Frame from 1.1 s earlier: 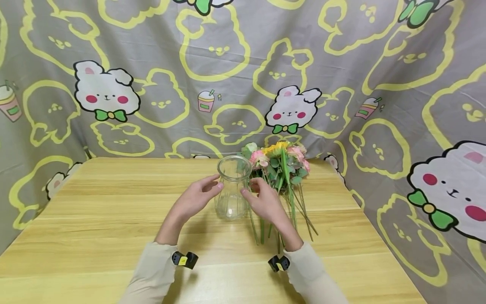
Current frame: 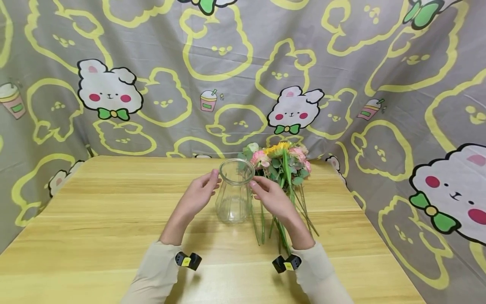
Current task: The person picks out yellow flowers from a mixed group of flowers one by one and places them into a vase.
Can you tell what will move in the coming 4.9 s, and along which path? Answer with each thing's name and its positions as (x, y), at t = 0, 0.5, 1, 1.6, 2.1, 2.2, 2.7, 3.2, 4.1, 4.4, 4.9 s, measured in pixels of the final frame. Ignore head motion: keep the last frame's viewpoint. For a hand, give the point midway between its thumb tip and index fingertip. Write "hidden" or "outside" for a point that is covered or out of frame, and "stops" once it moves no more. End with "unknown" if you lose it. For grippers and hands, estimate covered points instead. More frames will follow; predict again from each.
yellow tulip with long leaves: (287, 170) (287, 170) (287, 170) (287, 170) (287, 170) (287, 170) (287, 170) (287, 170) (290, 171) (291, 169) (295, 163)
right hand: (251, 180) (252, 177) (253, 178) (259, 176) (300, 168) (302, 170) (295, 181) (290, 186) (293, 185) (294, 183) (298, 178)

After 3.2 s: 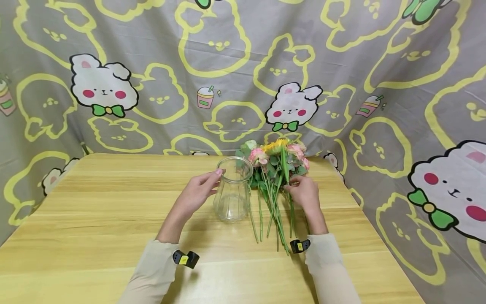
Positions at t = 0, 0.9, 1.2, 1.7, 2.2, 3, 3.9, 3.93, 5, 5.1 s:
yellow tulip with long leaves: (286, 168) (288, 168) (289, 167) (294, 160) (290, 157) (288, 138) (269, 84) (269, 83) (230, 125) (227, 128)
right hand: (288, 184) (291, 182) (292, 180) (296, 176) (292, 178) (289, 159) (269, 111) (268, 110) (232, 148) (230, 150)

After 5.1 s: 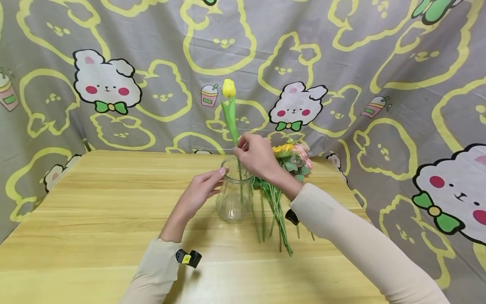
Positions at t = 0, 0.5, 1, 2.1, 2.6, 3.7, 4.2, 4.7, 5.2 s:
yellow tulip with long leaves: (232, 127) (226, 141) (227, 146) (227, 152) stops
right hand: (235, 150) (233, 162) (234, 169) (236, 163) (246, 154) (291, 158) (294, 176) (295, 184) (297, 185)

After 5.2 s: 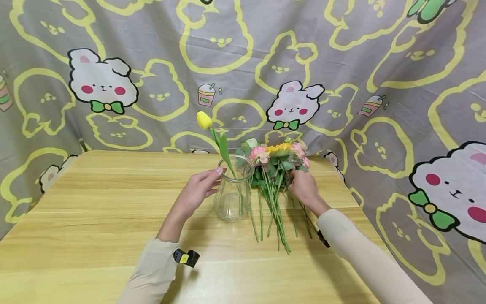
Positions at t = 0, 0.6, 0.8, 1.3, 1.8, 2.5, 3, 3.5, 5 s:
yellow sunflower: (279, 149) (279, 145) (278, 141) (277, 128) (271, 115) (263, 79) (266, 42) (273, 14) (242, 65)
right hand: (295, 184) (296, 182) (296, 179) (289, 167) (280, 155) (273, 127) (273, 100) (267, 83) (239, 120)

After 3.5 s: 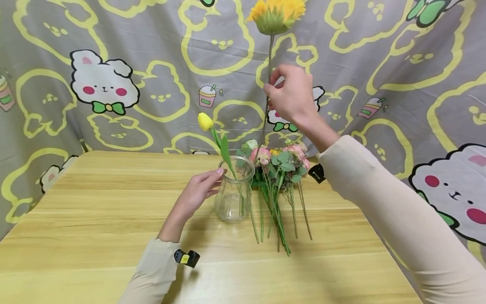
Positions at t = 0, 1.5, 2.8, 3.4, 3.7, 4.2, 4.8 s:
yellow sunflower: (275, 17) (244, 67) (231, 115) (230, 120) stops
right hand: (268, 84) (241, 121) (234, 156) (231, 159) (232, 159) (234, 158) (238, 153)

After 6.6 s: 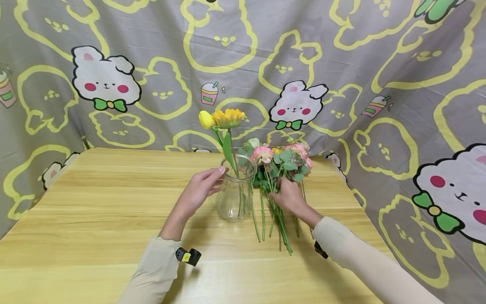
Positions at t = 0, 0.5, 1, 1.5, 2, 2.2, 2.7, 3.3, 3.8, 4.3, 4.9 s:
pink flowers with green foliage: (263, 155) (263, 155) (270, 148) (289, 132) (307, 142) (304, 149) (302, 153) stops
right hand: (273, 192) (275, 191) (279, 183) (295, 174) (306, 180) (304, 185) (302, 192) (297, 183) (283, 191) stops

